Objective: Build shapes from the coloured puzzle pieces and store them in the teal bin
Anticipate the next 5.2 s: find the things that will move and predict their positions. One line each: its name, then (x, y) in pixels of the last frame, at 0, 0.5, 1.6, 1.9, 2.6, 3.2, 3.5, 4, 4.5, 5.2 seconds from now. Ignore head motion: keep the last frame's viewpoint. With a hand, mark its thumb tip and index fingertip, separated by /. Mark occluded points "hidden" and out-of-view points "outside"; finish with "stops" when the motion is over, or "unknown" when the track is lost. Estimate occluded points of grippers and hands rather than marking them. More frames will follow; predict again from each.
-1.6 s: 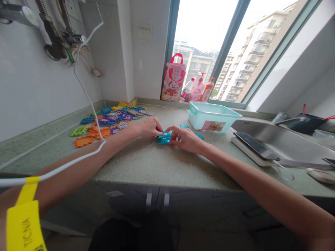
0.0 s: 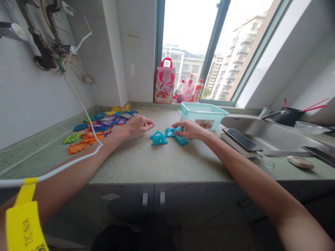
teal puzzle piece: hidden (179, 129) (168, 123) (164, 125) hidden hidden hidden hidden hidden hidden
teal puzzle piece: hidden hidden (182, 138) (182, 138) (182, 138) (185, 130) (169, 123) (159, 132) hidden hidden
teal puzzle piece: hidden hidden (192, 138) (192, 138) (192, 138) (192, 138) (192, 137) (191, 136) (191, 135) (156, 135)
left hand: (153, 127)/(154, 127) (153, 127)/(154, 128) (159, 120)/(161, 118) (164, 126)/(165, 121) (153, 118)/(150, 124) (153, 118)/(150, 125) (162, 128)/(163, 122) (155, 133)/(153, 133) (154, 125)/(150, 131) (155, 119)/(152, 126)
right hand: (176, 132)/(172, 127) (183, 128)/(178, 126) (172, 124)/(168, 124) (169, 127)/(163, 127) (176, 125)/(171, 124) (185, 129)/(184, 126) (170, 119)/(171, 120) (164, 132)/(162, 133) (193, 140)/(190, 134) (159, 133)/(157, 136)

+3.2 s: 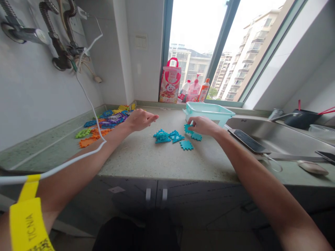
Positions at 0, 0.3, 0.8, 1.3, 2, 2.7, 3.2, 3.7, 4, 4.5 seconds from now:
stack of teal puzzle pieces: (162, 137) (162, 137) (162, 137) (162, 137) (162, 137) (162, 138) (165, 141) (169, 145) (170, 141) (167, 137)
solid teal square puzzle piece: (186, 145) (186, 145) (186, 145) (186, 145) (186, 145) (180, 146) (179, 128) hidden hidden hidden
teal puzzle piece: (189, 129) (173, 121) (163, 130) hidden hidden hidden hidden hidden hidden hidden
teal puzzle piece: (196, 137) (196, 136) (196, 136) (195, 135) (161, 133) hidden hidden hidden hidden hidden
left hand: (158, 117)/(155, 123) (166, 127)/(168, 121) (160, 131)/(158, 131) (159, 124)/(155, 129) (160, 118)/(157, 124) (154, 138)/(164, 131) (158, 147)/(169, 131) (165, 153)/(172, 142) (166, 151)/(168, 144) (163, 148)/(166, 141)
right hand: (189, 129)/(188, 125) (175, 117)/(176, 119) (168, 130)/(166, 132) (197, 140)/(194, 134) (163, 131)/(161, 134) (185, 153)/(182, 146) (187, 128)/(182, 128) (177, 137)/(168, 139) (170, 144)/(165, 137) (168, 142)/(164, 130)

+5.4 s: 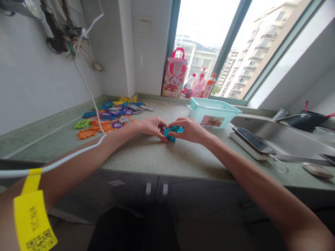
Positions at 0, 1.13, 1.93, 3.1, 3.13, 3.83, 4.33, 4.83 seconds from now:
stack of teal puzzle pieces: (172, 132) (172, 132) (172, 132) (170, 131) (170, 131) (174, 124) (218, 98) hidden
left hand: (167, 143)/(166, 136) (167, 138)/(169, 133) (165, 136)/(168, 128) (165, 135)/(171, 121) (165, 135)/(172, 119) (163, 111)/(167, 112) (164, 111)/(167, 114) (167, 116)/(168, 118)
right hand: (170, 133)/(168, 129) (174, 134)/(171, 122) (177, 133)/(176, 123) (177, 135)/(172, 130) (177, 135)/(171, 128) (174, 133)/(173, 109) (212, 104)/(225, 91) (219, 96)/(218, 91)

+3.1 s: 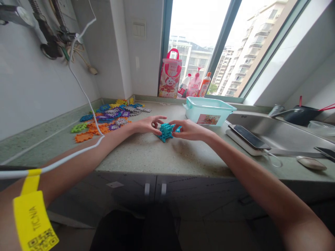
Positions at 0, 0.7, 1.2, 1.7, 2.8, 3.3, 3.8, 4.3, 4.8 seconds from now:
stack of teal puzzle pieces: (166, 131) (170, 124) (212, 97) hidden hidden hidden hidden hidden hidden
teal open-frame puzzle piece: hidden hidden (179, 129) (179, 129) (213, 94) hidden hidden hidden hidden
left hand: (162, 135)/(168, 120) (159, 112)/(163, 113) (160, 112)/(163, 115) (163, 116)/(165, 118) (166, 123)/(166, 121) (163, 128)/(159, 120) (152, 120)/(143, 110) (146, 112)/(135, 107) (150, 114)/(144, 110)
right hand: (174, 135)/(167, 128) (171, 133)/(168, 109) (207, 103)/(219, 90) (213, 95)/(212, 90) (213, 97)/(219, 91) (197, 106)/(192, 104) (177, 125)/(173, 124) (176, 126)/(172, 126) (171, 128)/(167, 129)

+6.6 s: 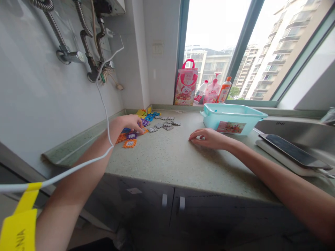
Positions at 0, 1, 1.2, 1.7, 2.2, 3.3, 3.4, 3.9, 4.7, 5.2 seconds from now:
bunch of grey puzzle pieces: (160, 128) (160, 128) (160, 128) (176, 125) (181, 122) (179, 126) (181, 131) (186, 135) (170, 131) (170, 127)
bunch of grey puzzle pieces: (172, 124) (172, 124) (172, 124) (172, 124) (172, 124) (182, 128) (183, 132) (193, 137) (196, 136) (191, 139)
left hand: (142, 134)/(141, 131) (140, 126)/(147, 121) (150, 127)/(156, 124) (173, 129)/(170, 119) (178, 121)/(172, 116) (182, 126)/(182, 124) (183, 129)/(183, 126) (186, 130)/(187, 127) (160, 140)/(163, 134) (165, 133)/(164, 128)
right hand: (193, 141)/(189, 142) (193, 143)/(188, 143) (193, 143)/(188, 142) (191, 141)/(186, 140) (187, 136)/(184, 124) (180, 128)/(177, 127) (182, 130)/(181, 128) (190, 128)/(188, 130) (194, 138)/(192, 135) (192, 135)/(188, 130)

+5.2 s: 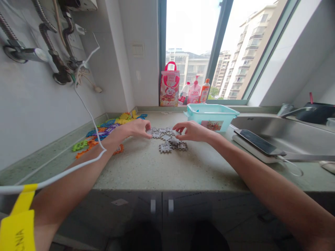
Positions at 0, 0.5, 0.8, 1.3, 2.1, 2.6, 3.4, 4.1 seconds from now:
bunch of grey puzzle pieces: (151, 132) (153, 133) (154, 135) (149, 126) (158, 129) (166, 142) (155, 127) (157, 130)
bunch of grey puzzle pieces: (175, 140) (178, 139) (181, 132) (182, 144) (182, 126) (181, 138) (176, 129) (167, 141)
left hand: (150, 137)/(149, 131) (156, 140)/(155, 134) (155, 141)/(153, 136) (153, 130)/(148, 125) (162, 135)/(158, 128) (169, 152)/(165, 144) (157, 132)/(155, 127) (159, 135)/(157, 129)
right hand: (177, 136)/(173, 131) (176, 145)/(172, 140) (181, 139)/(175, 133) (184, 152)/(181, 144) (183, 132)/(181, 126) (179, 146)/(176, 139) (173, 133)/(173, 127) (165, 149)/(162, 141)

